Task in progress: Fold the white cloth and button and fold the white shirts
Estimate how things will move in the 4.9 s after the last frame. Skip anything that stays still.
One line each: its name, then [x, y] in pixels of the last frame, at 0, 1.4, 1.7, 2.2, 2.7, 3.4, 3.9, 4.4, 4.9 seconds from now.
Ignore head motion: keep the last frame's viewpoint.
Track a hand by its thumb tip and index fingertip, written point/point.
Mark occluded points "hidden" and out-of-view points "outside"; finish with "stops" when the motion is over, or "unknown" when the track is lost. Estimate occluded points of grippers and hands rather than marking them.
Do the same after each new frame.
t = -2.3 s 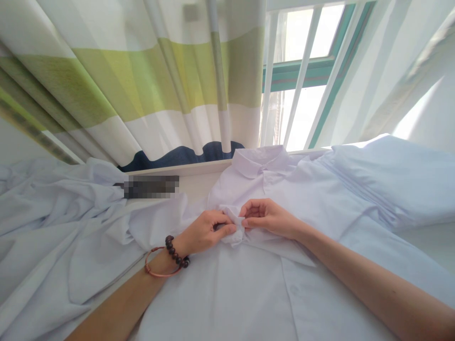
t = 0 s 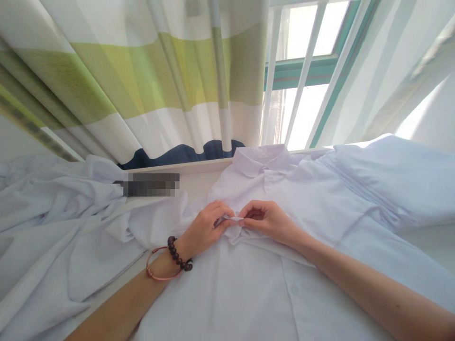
white collared button-up shirt: [275, 249] [273, 251] [274, 250] [273, 250] [274, 248] [270, 254] [278, 260] [280, 257] [281, 262]
left hand: [233, 220]/[234, 221] [225, 223]/[234, 228] [224, 221]/[234, 226] [227, 226]/[236, 231] [201, 207]/[202, 189] [161, 188]/[166, 180] [239, 247]/[243, 226] [201, 275]/[210, 254] [177, 285]/[191, 249]
right hand: [239, 223]/[242, 222] [244, 225]/[237, 227] [239, 227]/[237, 229] [239, 222]/[243, 228] [244, 209]/[245, 211] unknown

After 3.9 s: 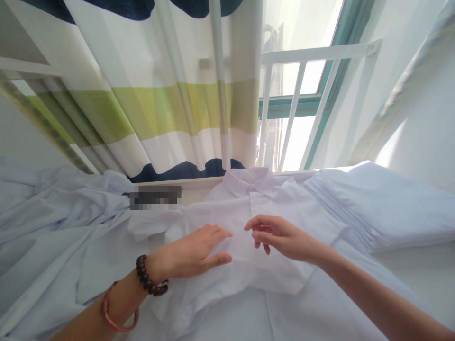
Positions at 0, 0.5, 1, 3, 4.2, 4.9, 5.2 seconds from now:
white collared button-up shirt: [262, 271] [265, 270] [267, 275] [250, 273] [247, 270] [261, 272] [263, 274]
left hand: [228, 257]/[234, 239] [194, 278]/[203, 262] [173, 288]/[187, 258] [180, 276]/[185, 248] [191, 260]/[184, 246] [136, 333]/[176, 273] [151, 282]/[171, 270]
right hand: [252, 234]/[245, 235] [271, 217]/[270, 204] [273, 218]/[273, 205] [213, 250]/[211, 248] [208, 251]/[203, 253] [245, 222]/[246, 227] [237, 221]/[234, 215]

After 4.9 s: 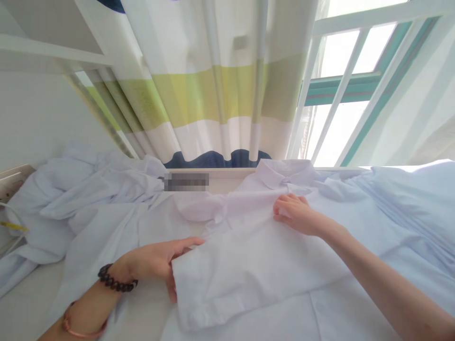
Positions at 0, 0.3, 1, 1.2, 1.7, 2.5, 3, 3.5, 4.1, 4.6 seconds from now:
white collared button-up shirt: [300, 268] [303, 270] [301, 262] [292, 256] [279, 250] [282, 246] [280, 243] [282, 241] [276, 228] [274, 223]
left hand: [183, 299]/[212, 253] [194, 258]/[206, 249] [270, 263]/[282, 239] [254, 274]/[268, 244] [295, 248]/[300, 229] [294, 248]/[291, 214] [299, 227]/[295, 205] [300, 228]/[289, 202] [259, 159]/[255, 156] [259, 152]/[255, 143]
right hand: [278, 214]/[278, 219] [270, 212]/[265, 205] [304, 205]/[307, 190] [301, 211]/[306, 195] [313, 183]/[310, 176] [324, 200]/[325, 189] [311, 188]/[318, 180] [312, 186]/[321, 178] [294, 163]/[293, 162] [304, 153]/[302, 153]

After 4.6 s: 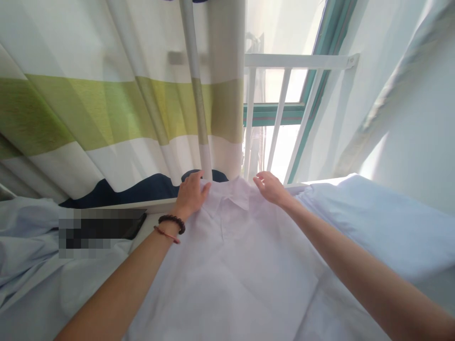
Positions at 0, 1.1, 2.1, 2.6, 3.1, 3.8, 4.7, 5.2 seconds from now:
white collared button-up shirt: [231, 275] [253, 282] [250, 300] [250, 328] outside outside [254, 320] [256, 337]
left hand: [208, 182]/[205, 172] [266, 255]/[266, 230] [215, 299]/[225, 262] outside outside outside [63, 326]/[65, 299] outside
right hand: [256, 180]/[255, 179] [279, 219]/[279, 208] [278, 226]/[279, 210] [236, 252]/[245, 226] [239, 257]/[245, 230] unknown

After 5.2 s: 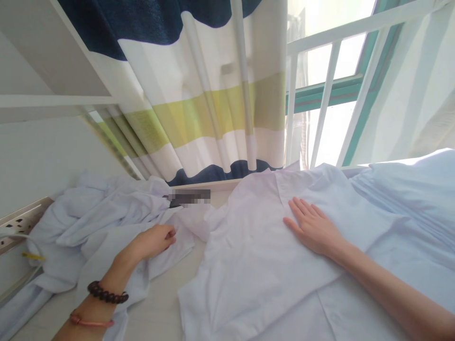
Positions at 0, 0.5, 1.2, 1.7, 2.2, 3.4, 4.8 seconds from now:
white collared button-up shirt: [302, 265] [301, 266] [299, 256] [299, 252] stops
right hand: [285, 219]/[289, 202] [287, 218]/[290, 202] [289, 213]/[286, 209] [285, 226]/[284, 224] [287, 215]/[283, 214] [287, 216]/[287, 210] [284, 224]/[282, 223]

